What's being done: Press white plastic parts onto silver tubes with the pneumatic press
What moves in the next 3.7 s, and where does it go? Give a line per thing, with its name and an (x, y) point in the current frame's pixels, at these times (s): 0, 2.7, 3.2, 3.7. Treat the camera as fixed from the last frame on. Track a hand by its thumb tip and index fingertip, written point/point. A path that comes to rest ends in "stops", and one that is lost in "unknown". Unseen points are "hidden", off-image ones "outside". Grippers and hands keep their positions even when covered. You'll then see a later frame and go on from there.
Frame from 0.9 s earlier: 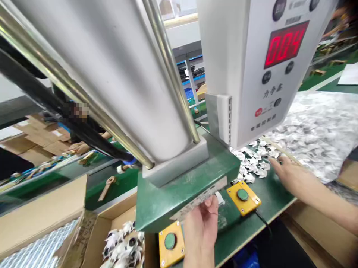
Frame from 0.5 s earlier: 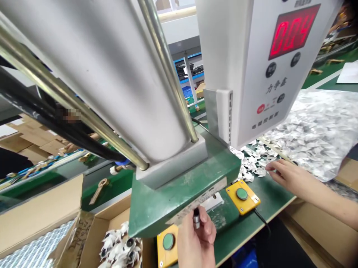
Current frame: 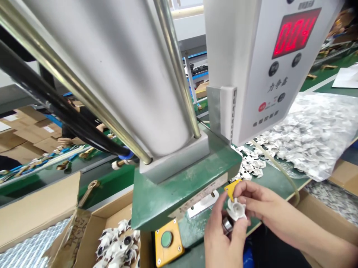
right hand: (237, 197)/(237, 199) (241, 202)/(236, 198) (185, 195)/(182, 190) (253, 170)/(245, 169)

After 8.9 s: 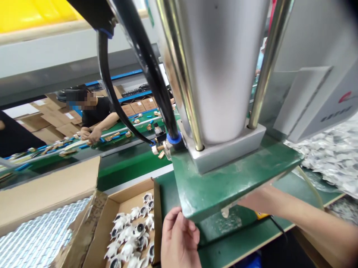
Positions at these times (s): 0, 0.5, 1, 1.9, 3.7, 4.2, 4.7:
long stack of silver tubes: hidden hidden hidden hidden hidden outside (122, 246)

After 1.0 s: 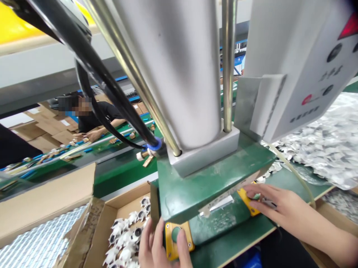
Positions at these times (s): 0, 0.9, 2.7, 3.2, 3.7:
long stack of silver tubes: hidden hidden hidden outside (114, 252)
left hand: (178, 226)/(160, 216) (181, 216)/(179, 205) outside outside (96, 252)/(125, 233)
right hand: (252, 201)/(243, 191) (164, 240)/(160, 228) unknown

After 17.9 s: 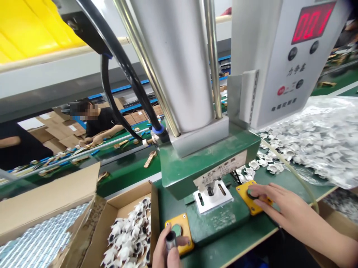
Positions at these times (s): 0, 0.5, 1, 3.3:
right hand: (257, 202)/(250, 193) (198, 178)/(202, 187) (277, 170)/(262, 167) (250, 195)/(241, 186)

